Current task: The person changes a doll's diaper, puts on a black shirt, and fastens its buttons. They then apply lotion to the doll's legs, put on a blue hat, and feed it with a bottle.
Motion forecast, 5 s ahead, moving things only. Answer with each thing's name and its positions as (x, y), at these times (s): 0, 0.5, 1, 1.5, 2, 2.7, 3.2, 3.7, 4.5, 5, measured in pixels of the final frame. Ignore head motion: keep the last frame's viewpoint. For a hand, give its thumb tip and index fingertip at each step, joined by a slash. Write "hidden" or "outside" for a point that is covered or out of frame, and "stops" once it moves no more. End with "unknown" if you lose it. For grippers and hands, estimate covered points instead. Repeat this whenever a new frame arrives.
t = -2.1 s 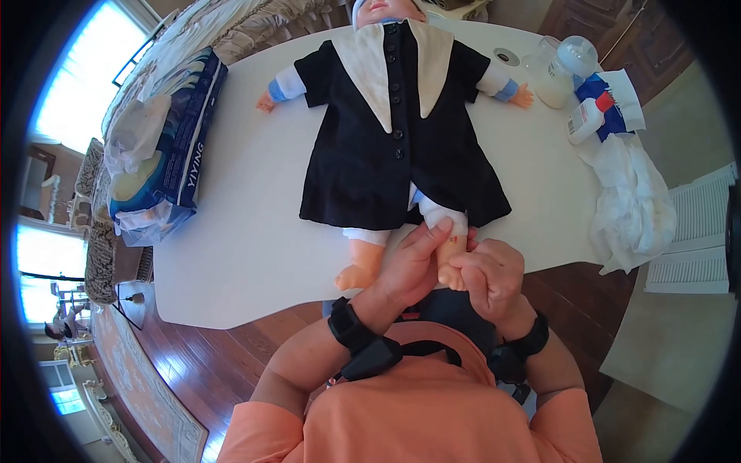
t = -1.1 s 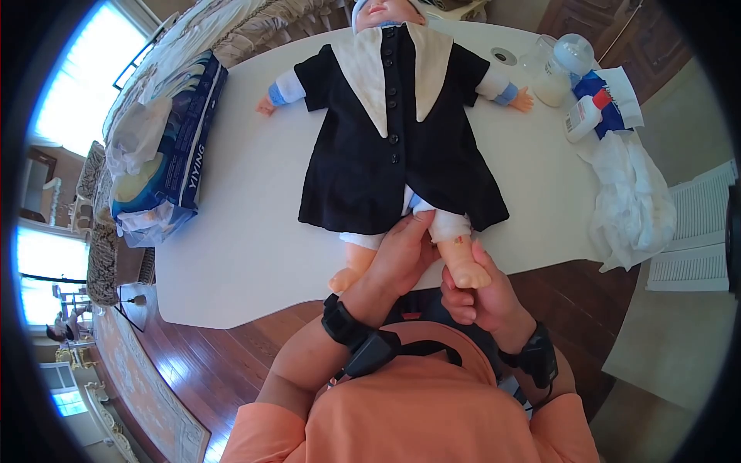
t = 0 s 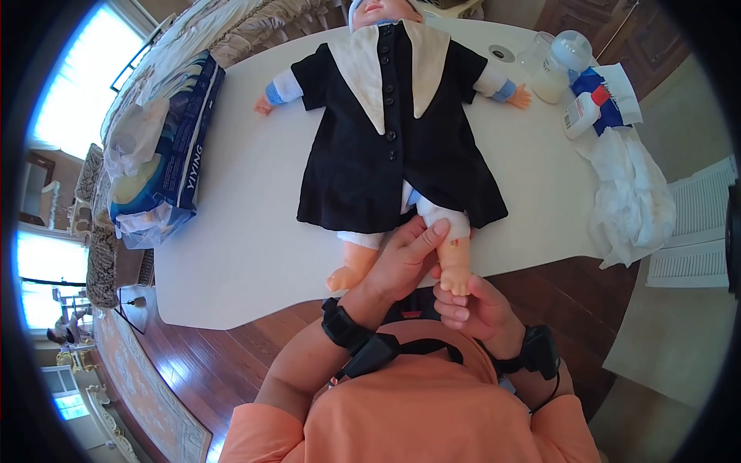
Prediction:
left hand: (438, 222)/(459, 222) (439, 218)/(464, 222) (439, 226)/(461, 218) (442, 233)/(460, 218) (443, 239)/(455, 218) (437, 231)/(449, 215) (436, 217)/(447, 213) (440, 226)/(454, 219) stops
right hand: (476, 268)/(435, 276) (475, 263)/(438, 281) (491, 242)/(465, 282) (488, 246)/(454, 283) (469, 256)/(451, 263) (464, 229)/(473, 230) (462, 228)/(470, 229) (463, 224)/(471, 230) (462, 233)/(469, 224) (463, 228)/(466, 239)

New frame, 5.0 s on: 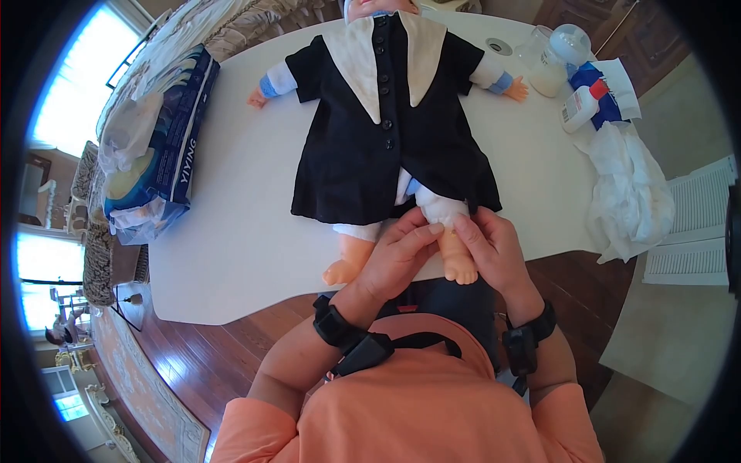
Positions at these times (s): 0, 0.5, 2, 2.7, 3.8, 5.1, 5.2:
left hand: (434, 223)/(450, 208) (430, 216)/(446, 207) (434, 221)/(450, 209) (430, 219)/(447, 208) (434, 205)/(450, 207) (304, 249)/(321, 254) (312, 258)/(328, 262)
right hand: (458, 220)/(462, 232) (455, 221)/(460, 234) (450, 279)/(458, 248) (431, 281)/(436, 245) (463, 240)/(433, 250) (483, 233)/(450, 262) (480, 236)/(444, 264)

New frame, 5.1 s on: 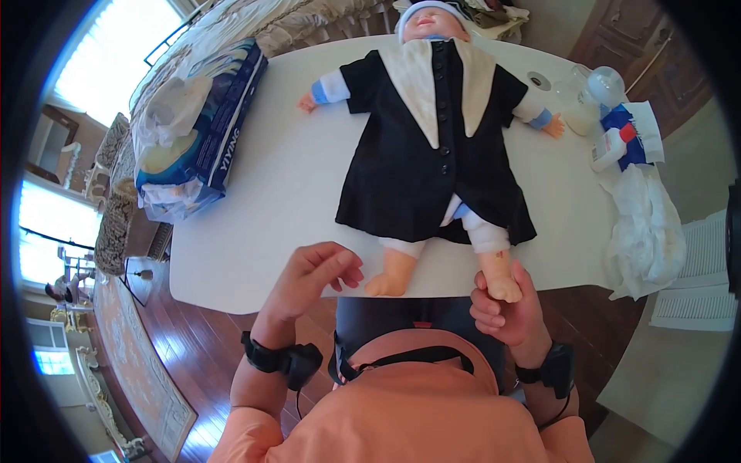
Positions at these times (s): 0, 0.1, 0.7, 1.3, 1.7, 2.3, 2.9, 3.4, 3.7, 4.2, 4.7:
left hand: (346, 252)/(360, 260) (352, 263)/(364, 268) (386, 246)/(379, 234) (414, 225)/(402, 228) (416, 219)/(401, 223) (425, 234)/(410, 223) (411, 229)/(413, 229) (417, 236)/(426, 249) (411, 230)/(422, 242) (406, 227)/(416, 242) (415, 238)/(425, 250)
right hand: (512, 259)/(479, 282) (509, 261)/(474, 283) (441, 295)/(427, 290) (424, 244)/(393, 267) (411, 262)/(397, 264) (445, 239)/(405, 271) (428, 257)/(393, 288) (447, 260)/(404, 287) (438, 266)/(398, 294) (438, 269)/(401, 304) (451, 259)/(409, 289)

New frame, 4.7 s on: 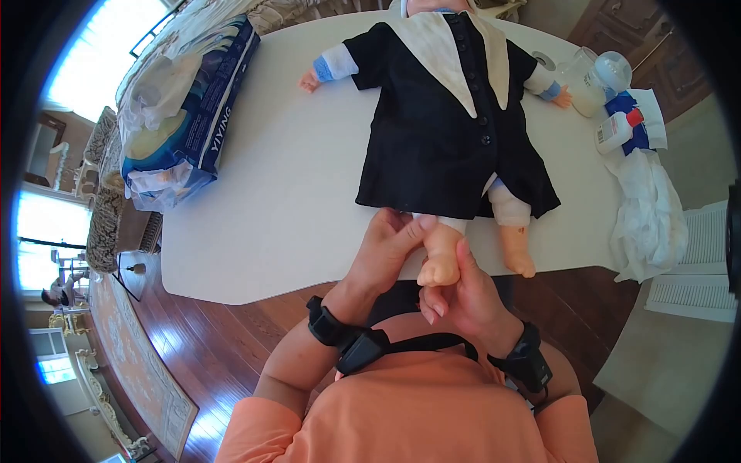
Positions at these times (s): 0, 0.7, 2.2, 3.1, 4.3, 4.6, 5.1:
left hand: (431, 216)/(439, 228) (440, 220)/(442, 214) (434, 212)/(439, 231) (420, 207)/(432, 232) (426, 219)/(439, 227) (423, 218)/(436, 229) (382, 221)/(377, 189)
right hand: (468, 238)/(423, 271) (431, 279)/(449, 256) (423, 282)/(422, 263) (423, 254)/(391, 259) (427, 278)/(404, 281) (399, 295)/(395, 302) (541, 229)/(546, 211)

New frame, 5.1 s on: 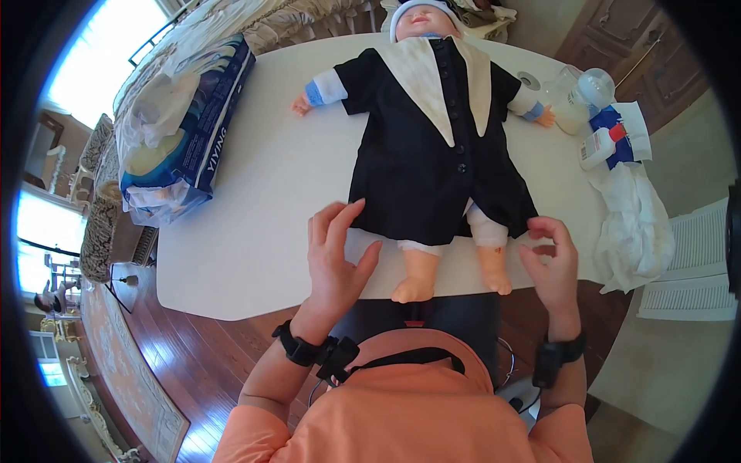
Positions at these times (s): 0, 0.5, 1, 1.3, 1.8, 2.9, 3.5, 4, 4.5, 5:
baby doll in black shirt: (442, 142) (454, 153) (450, 157) (449, 177) (446, 176) (444, 175) (440, 173) (443, 170) (443, 170) (429, 150)
left hand: (370, 243)/(364, 212) (384, 265)/(387, 253) (411, 255)/(420, 240) (427, 266)/(436, 260) (434, 284)/(430, 277) (434, 277)/(433, 271) (405, 130)/(408, 132) (387, 128)/(390, 132) (325, 120)/(334, 121) (299, 90)/(321, 83)
right hand: (521, 247)/(526, 230) (525, 243)/(520, 250) (506, 231)/(510, 220) (485, 252)/(485, 246) (479, 253)/(474, 251) (500, 223)/(489, 226) (486, 233)/(475, 233) (516, 227)/(509, 224) (531, 149)/(527, 140) (381, 133)/(379, 130)

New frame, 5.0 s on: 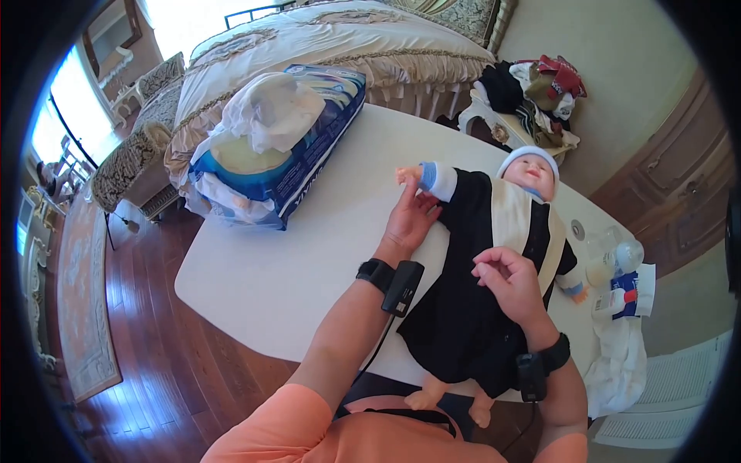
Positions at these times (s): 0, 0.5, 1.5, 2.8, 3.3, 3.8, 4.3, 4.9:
left hand: (413, 179)/(428, 176) (446, 197)/(445, 182) (447, 199)/(447, 190) (458, 202)/(458, 190) (461, 210)/(461, 196) (433, 183)/(442, 179) (426, 185)/(441, 183) (426, 181)/(455, 195)
right hand: (481, 266)/(478, 261) (433, 191)/(430, 163) (428, 191)/(428, 175) (443, 184)/(448, 173) (432, 189)/(440, 184) (442, 177)/(443, 170) (438, 183)/(440, 179) (437, 186)/(442, 179)

